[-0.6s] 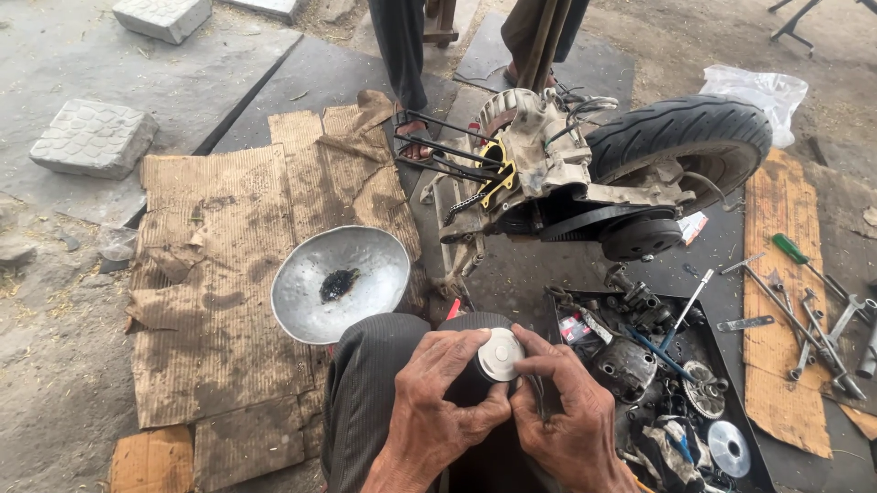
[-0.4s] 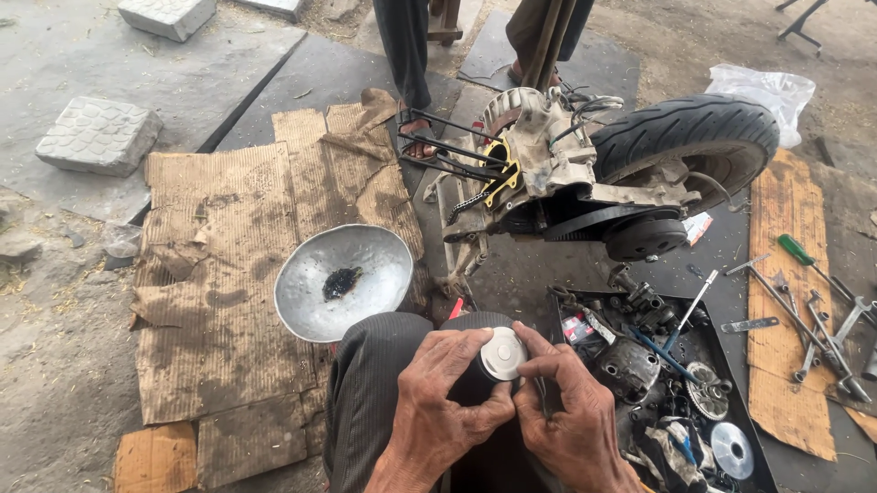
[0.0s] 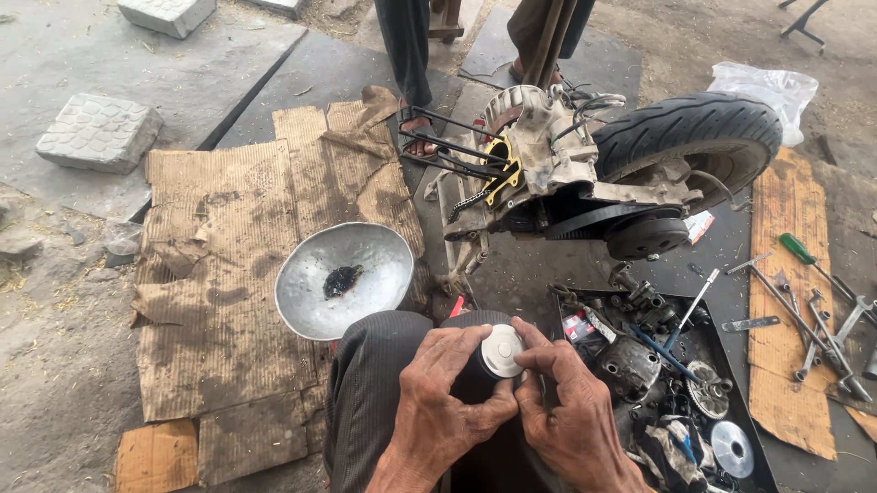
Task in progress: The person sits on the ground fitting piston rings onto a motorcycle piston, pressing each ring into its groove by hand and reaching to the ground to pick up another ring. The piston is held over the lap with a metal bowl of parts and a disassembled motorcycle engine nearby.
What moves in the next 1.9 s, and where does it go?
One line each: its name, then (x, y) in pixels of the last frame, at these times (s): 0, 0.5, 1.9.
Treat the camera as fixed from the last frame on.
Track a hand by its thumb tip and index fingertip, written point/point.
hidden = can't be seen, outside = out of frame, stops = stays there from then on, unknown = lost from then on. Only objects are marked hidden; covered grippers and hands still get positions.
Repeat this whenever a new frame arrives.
right hand: (524, 374)/(524, 360) (524, 373)/(521, 353) (533, 374)/(536, 341)

